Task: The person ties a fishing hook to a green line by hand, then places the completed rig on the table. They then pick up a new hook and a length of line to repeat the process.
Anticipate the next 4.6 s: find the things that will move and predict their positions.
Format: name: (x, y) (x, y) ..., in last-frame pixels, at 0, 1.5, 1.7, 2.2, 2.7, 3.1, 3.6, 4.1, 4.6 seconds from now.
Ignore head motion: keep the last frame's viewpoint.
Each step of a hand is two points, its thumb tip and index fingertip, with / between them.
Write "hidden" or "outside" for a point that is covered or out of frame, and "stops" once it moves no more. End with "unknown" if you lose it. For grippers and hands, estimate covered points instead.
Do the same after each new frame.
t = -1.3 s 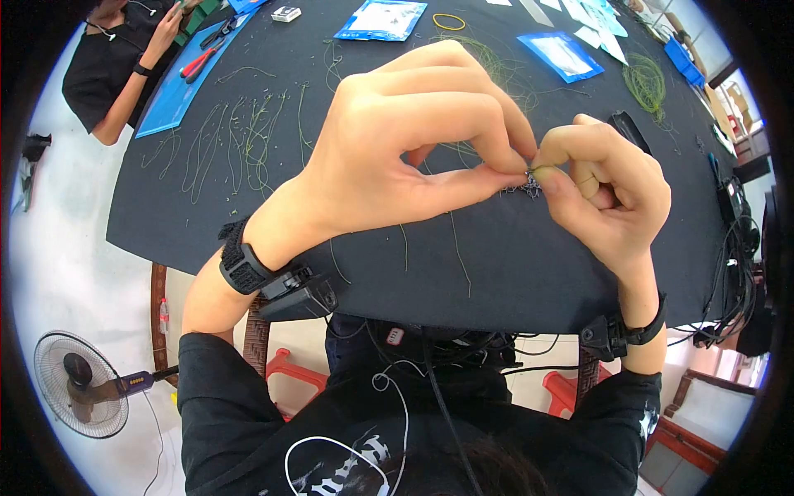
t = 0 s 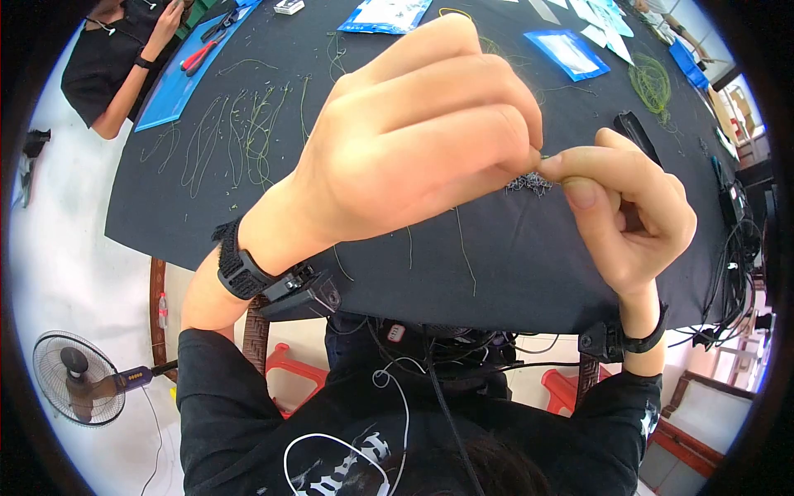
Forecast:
green fishing line: (545, 157) (553, 184) (546, 176) (497, 97) (526, 120) (544, 135) (557, 160) stops
small metal fishing hook: (542, 157) (552, 193) (551, 163) (501, 55) (532, 102) (547, 133) (555, 160) stops
left hand: (493, 156)/(522, 148) (515, 175)/(526, 169) (513, 152)/(522, 145) (475, 67)/(461, 55) (491, 104)/(484, 85) (500, 137)/(499, 114) (508, 157)/(521, 145) (511, 167)/(524, 153) (510, 166)/(516, 153)
right hand: (572, 181)/(561, 167) (559, 138)/(558, 175) (526, 154)/(529, 191) (508, 145)/(506, 189) (500, 155)/(498, 192) (543, 139)/(509, 128) (574, 156)/(584, 130) (569, 166)/(581, 148) (567, 158)/(579, 146)

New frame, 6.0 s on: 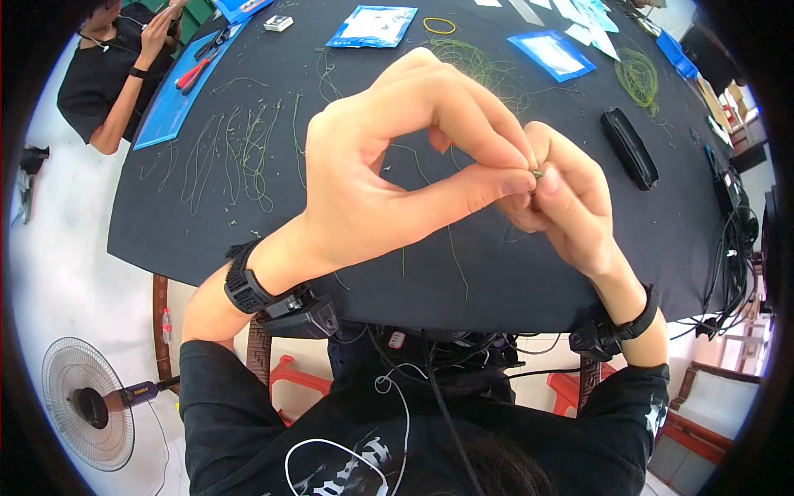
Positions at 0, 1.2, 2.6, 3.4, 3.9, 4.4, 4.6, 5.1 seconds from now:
green fishing line: (536, 170) (494, 125) (519, 105) (519, 137) (522, 118) (530, 147) (522, 144) (517, 145)
small metal fishing hook: (537, 174) (493, 133) hidden (520, 175) (500, 147) (517, 214) (519, 236) (516, 148)
left hand: (491, 180)/(483, 163) (479, 113)/(467, 95) (461, 96)/(457, 87) (489, 168)/(508, 164) (472, 143)/(477, 130) (511, 201)/(516, 187) (501, 236)/(508, 220) (480, 139)/(498, 131)
right hand: (552, 165)/(518, 198) (490, 167)/(490, 168) (550, 100)/(533, 109) (520, 126)/(542, 136) (549, 99)/(564, 118) (527, 109)/(541, 103) (511, 123)/(522, 113) (526, 151)/(502, 142)

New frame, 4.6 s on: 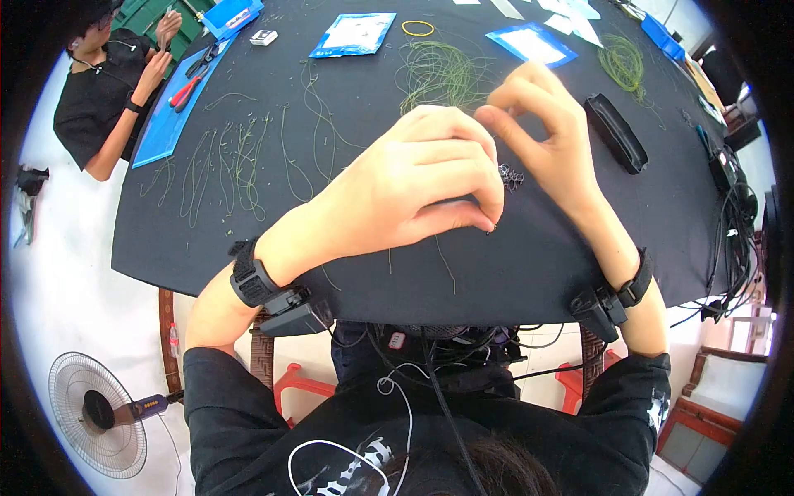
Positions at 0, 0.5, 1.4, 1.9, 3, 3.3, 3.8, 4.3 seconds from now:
green fishing line: (493, 136) (481, 137) (478, 127) (476, 135) (473, 140) (475, 139) (474, 146) (471, 125)
small metal fishing hook: (495, 227) (480, 140) (471, 129) (471, 137) (473, 142) (472, 142) (472, 148) (467, 126)
left hand: (478, 228)/(482, 212) (446, 136)/(458, 125) (437, 127)/(447, 121) (436, 129)/(448, 127) (441, 147)/(449, 140) (444, 145)/(451, 128) (442, 145)/(453, 131) unknown
right hand: (483, 117)/(493, 106) (489, 142)/(469, 136) (491, 129)/(493, 123) (490, 145)/(487, 138) (485, 142)/(481, 129) stops

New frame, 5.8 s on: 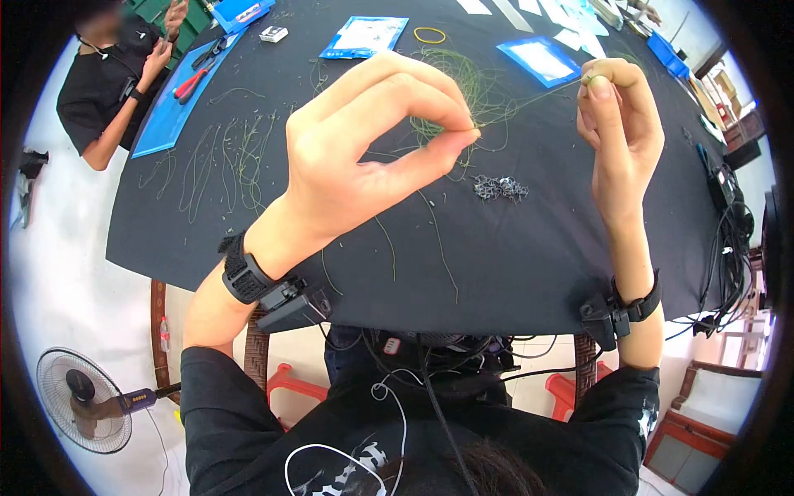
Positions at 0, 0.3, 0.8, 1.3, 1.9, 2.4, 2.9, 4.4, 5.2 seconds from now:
green fishing line: (531, 102) (533, 100) (541, 97) (546, 94) (546, 90) (547, 87) (549, 87) (558, 91) (558, 95)
small metal fishing hook: (478, 128) (479, 128) (477, 130) (473, 132) (470, 129) (462, 126) (462, 126) (469, 130) (471, 134)
left hand: (445, 128)/(453, 119) (448, 131)/(456, 120) (444, 132)/(452, 124) (444, 139)/(448, 134) (444, 136)/(435, 135) (435, 131)/(429, 130) (432, 132)/(426, 130) (438, 135)/(433, 138) (440, 141)/(435, 143)
right hand: (597, 84)/(582, 73) (602, 79)/(589, 68) (619, 70)/(605, 60) (630, 65)/(620, 55) (634, 66)/(623, 59) (646, 67)/(634, 60) (645, 68)/(637, 63) (649, 73)/(643, 73) (649, 73)/(644, 72)

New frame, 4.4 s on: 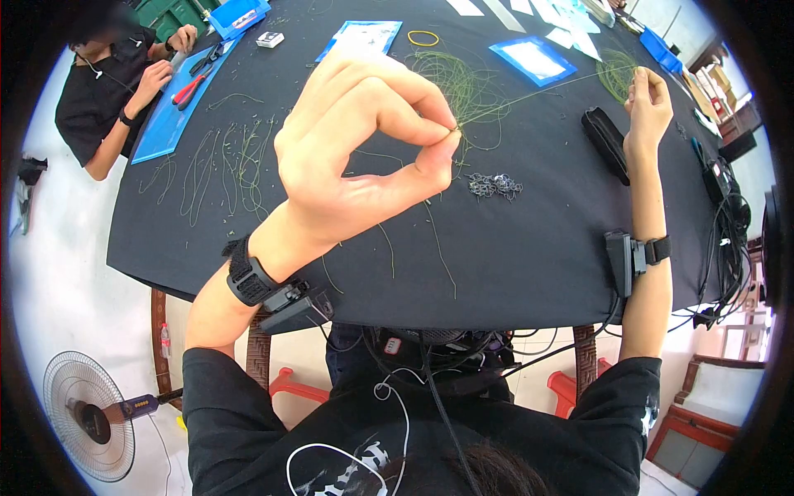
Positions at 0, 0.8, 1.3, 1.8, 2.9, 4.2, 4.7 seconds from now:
small metal fishing hook: (458, 128) (459, 132) (462, 140) (463, 142) (456, 137) (444, 115) (440, 111)
left hand: (429, 134)/(423, 136) (431, 139)/(425, 141) (433, 145)/(428, 146) (435, 150)/(430, 153) (429, 141)/(413, 147) (423, 126)/(407, 131) (426, 125)/(401, 121)
right hand: (638, 68)/(633, 68) (638, 68)/(633, 68) (638, 66)/(635, 67) (640, 67)/(635, 67) (647, 68)/(644, 70) (664, 73)/(660, 74) (634, 75)/(630, 76)

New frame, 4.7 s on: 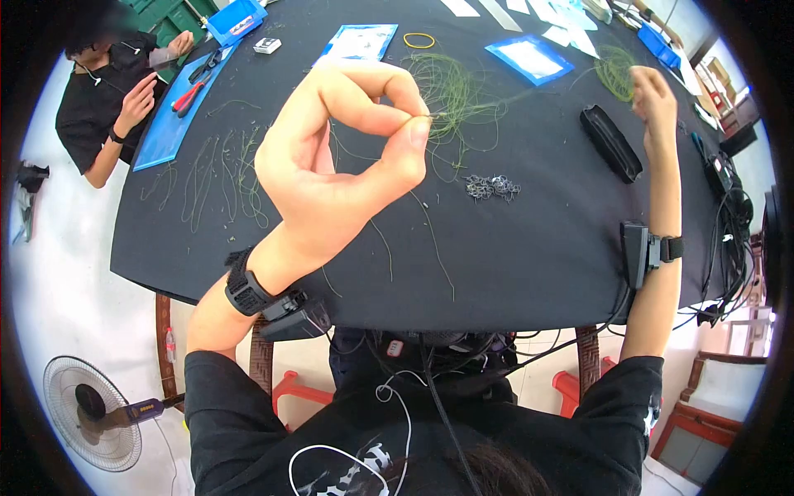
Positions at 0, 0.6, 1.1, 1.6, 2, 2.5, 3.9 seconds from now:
green fishing line: (533, 93) (526, 150) (491, 183) stops
small metal fishing hook: (432, 115) (477, 166) (485, 183) stops
left hand: (418, 130)/(392, 128) (449, 175)/(421, 170) (458, 195)/(438, 190) (461, 197)/(436, 183) (466, 204)/(442, 190) (466, 205)/(442, 193) (456, 182)/(460, 167)
right hand: (633, 72)/(629, 73) (558, 118)/(543, 107) (501, 186)/(499, 171) (498, 185)/(502, 161) (501, 188)/(507, 175) (496, 196)/(505, 166) (497, 188)/(505, 164)

